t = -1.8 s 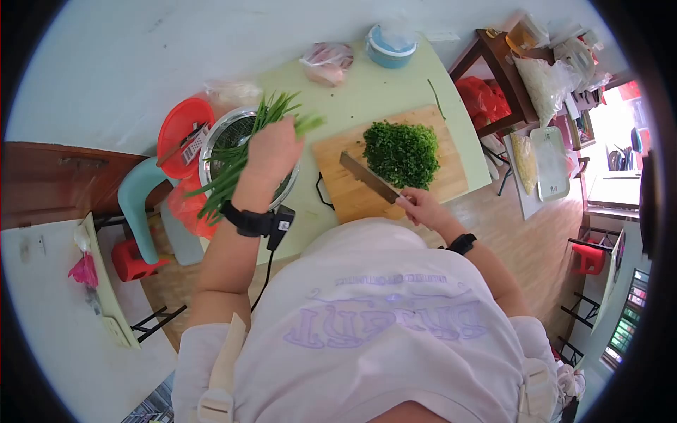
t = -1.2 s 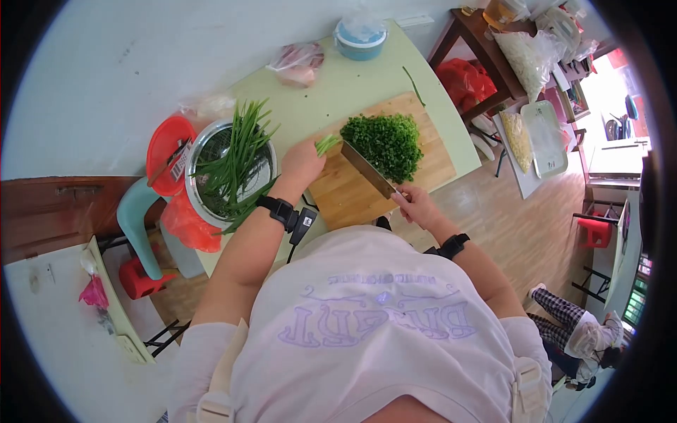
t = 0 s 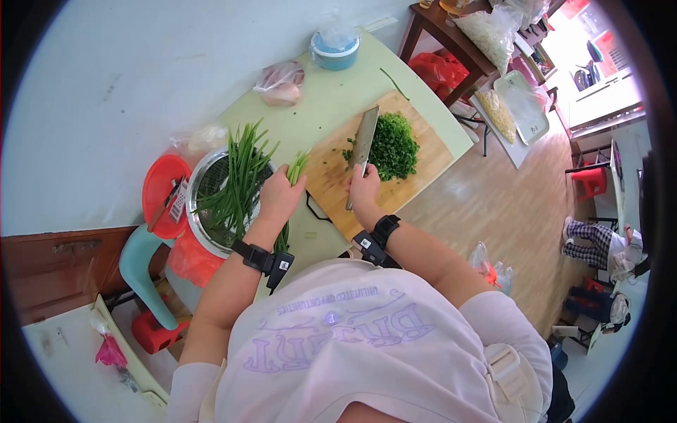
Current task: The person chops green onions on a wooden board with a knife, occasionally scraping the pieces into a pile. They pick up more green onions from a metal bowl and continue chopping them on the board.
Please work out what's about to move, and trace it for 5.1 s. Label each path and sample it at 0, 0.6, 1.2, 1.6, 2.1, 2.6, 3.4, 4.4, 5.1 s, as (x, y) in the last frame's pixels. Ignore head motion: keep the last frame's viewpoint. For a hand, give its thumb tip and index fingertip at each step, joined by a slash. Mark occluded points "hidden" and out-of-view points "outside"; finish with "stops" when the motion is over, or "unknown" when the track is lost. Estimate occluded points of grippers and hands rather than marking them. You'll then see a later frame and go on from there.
kitchen cleaver: (364, 143) (355, 146) (367, 157) (359, 156) (351, 154) (342, 162) (342, 156) stops
bunch of green onions: (284, 206) (287, 203) (296, 205) (287, 212) (297, 208) (292, 221) (292, 218) (299, 211) (303, 207)
left hand: (304, 175)/(292, 173) (306, 178)/(295, 171) (325, 191)/(313, 180) (341, 189)/(333, 181) (338, 194)/(324, 166) (332, 192)/(321, 171) (334, 188)/(322, 171) (340, 181)/(334, 170) (340, 173)/(337, 168)
right hand: (355, 164)/(355, 167) (358, 179)/(358, 178) (376, 187)/(377, 183) (376, 188)/(377, 184) (375, 183)/(377, 178) (369, 186)/(369, 180) stops

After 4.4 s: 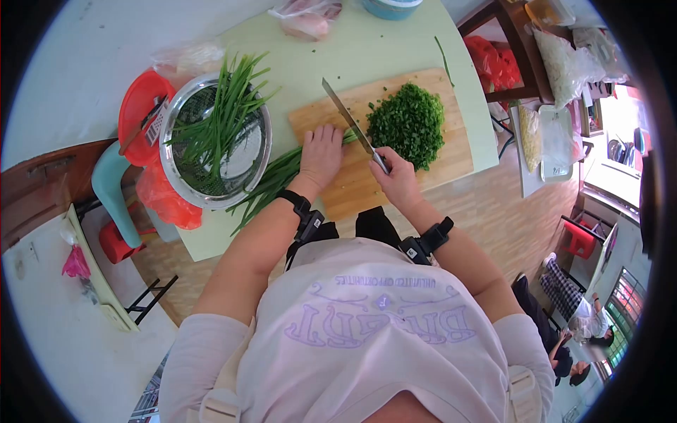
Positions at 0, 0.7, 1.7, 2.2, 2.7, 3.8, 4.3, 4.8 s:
kitchen cleaver: (350, 119) (355, 121) (357, 121) (358, 121) (358, 121) (354, 133) (353, 125) (353, 133)
bunch of green onions: (286, 169) (291, 167) (291, 165) (289, 168) (291, 167) (298, 161) stops
left hand: (343, 148)/(339, 134) (345, 140)/(345, 134) (349, 135)/(344, 129) (346, 135)/(344, 128) (351, 143)/(348, 139) (350, 144)/(353, 134) stops
right hand: (370, 164)/(375, 155) (370, 165)/(375, 157) (366, 166)/(370, 160) (369, 164)/(373, 159) (373, 160)/(377, 155) (368, 173)/(375, 169) (365, 154)/(367, 153) (373, 173)/(377, 169)

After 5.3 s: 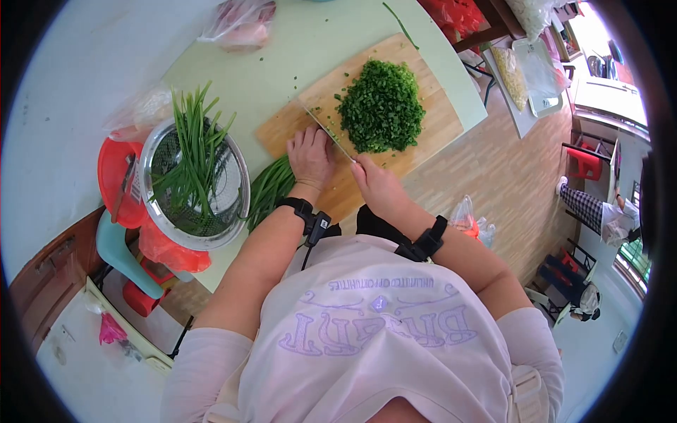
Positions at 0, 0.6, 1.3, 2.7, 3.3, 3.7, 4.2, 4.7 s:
kitchen cleaver: (328, 132) (323, 106) (325, 137) (326, 132) (324, 128) (315, 111) (321, 130) (317, 121)
right hand: (353, 167)/(358, 163) (349, 138)/(349, 142) (357, 173)/(360, 164) (356, 163)/(360, 160) (350, 163)/(355, 162) (339, 145)/(343, 148) (351, 164)/(355, 162) (342, 154)/(346, 156)

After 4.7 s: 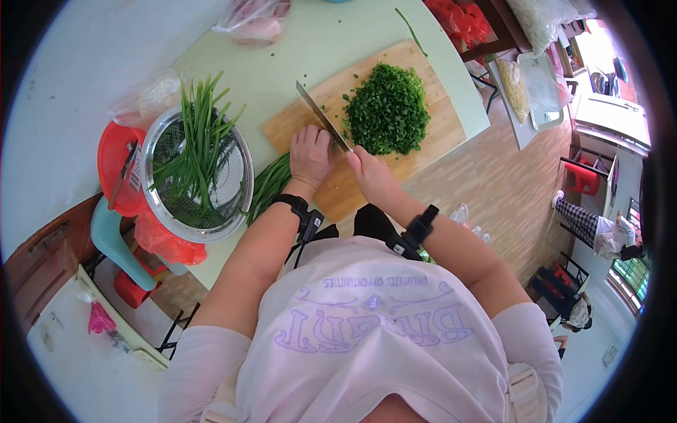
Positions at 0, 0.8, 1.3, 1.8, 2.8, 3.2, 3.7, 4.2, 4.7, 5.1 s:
kitchen cleaver: (325, 119) (338, 111) (333, 124) (343, 113) (335, 117) (333, 105) (332, 100) (336, 113) (326, 95) (332, 105)
bunch of green onions: (278, 173) (275, 179) (270, 185) (279, 172) stops
left hand: (329, 142)/(326, 140) (330, 148)/(326, 136) (319, 155)/(316, 133) (336, 137)/(331, 118) (333, 130)/(332, 124) stops
right hand: (348, 153)/(351, 155) (365, 144)/(364, 148) (366, 153)/(365, 153) (370, 147)/(370, 148) (363, 153)/(365, 152) (357, 140)/(361, 143) (358, 134)/(359, 138) (361, 150)/(362, 150) (348, 131)/(349, 134) (355, 140)/(356, 142)

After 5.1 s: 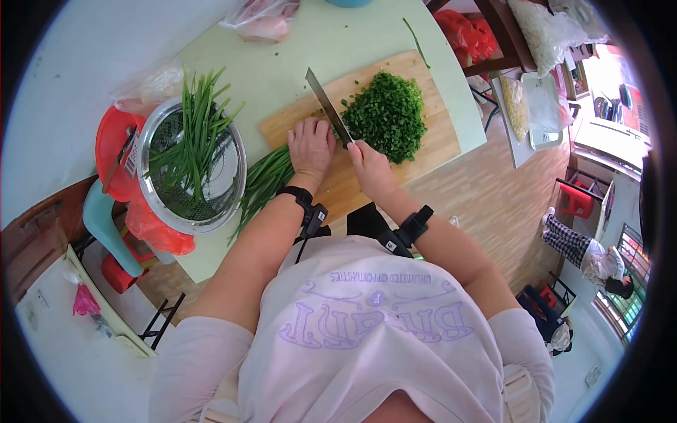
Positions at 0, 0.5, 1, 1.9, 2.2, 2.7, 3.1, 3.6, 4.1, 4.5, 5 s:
kitchen cleaver: (330, 109) (331, 94) (331, 115) (324, 100) (338, 114) (331, 123) (329, 117) (320, 98) (335, 118) (329, 123) (323, 109)
right hand: (350, 145)/(351, 148) (347, 127)/(349, 134) (350, 155)/(353, 156) (342, 136)/(345, 143) (353, 151)/(353, 157) (353, 162)/(356, 163) (348, 155)/(351, 159) (339, 134)/(342, 142) (354, 155)/(355, 161) (347, 164)/(350, 162) (339, 147)/(343, 152)

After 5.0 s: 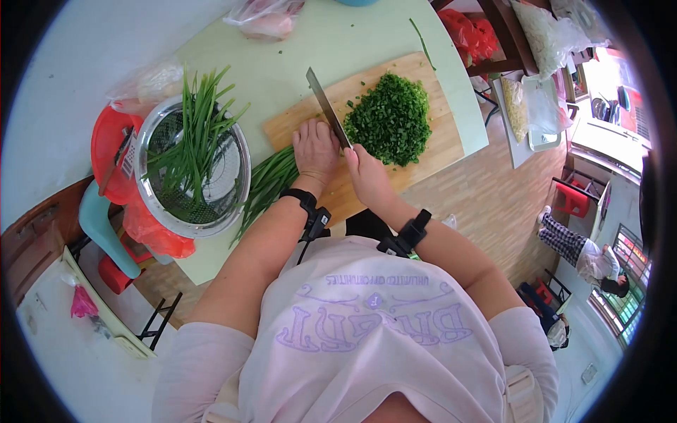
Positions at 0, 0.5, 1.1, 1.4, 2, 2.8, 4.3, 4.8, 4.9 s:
kitchen cleaver: (329, 111) (328, 102) (331, 109) (332, 126) (331, 125) (328, 102) (329, 123) (315, 99) (318, 99)
left hand: (331, 133)/(327, 130) (328, 131)/(324, 128) (319, 133)/(316, 133) stops
right hand: (346, 150)/(349, 154) (347, 137)/(348, 145) (356, 148)/(359, 153) (355, 167)/(358, 167) (347, 166)/(352, 163) (346, 138)/(347, 145) (348, 164)/(353, 167) (333, 136)/(338, 142) (338, 135)/(342, 142)

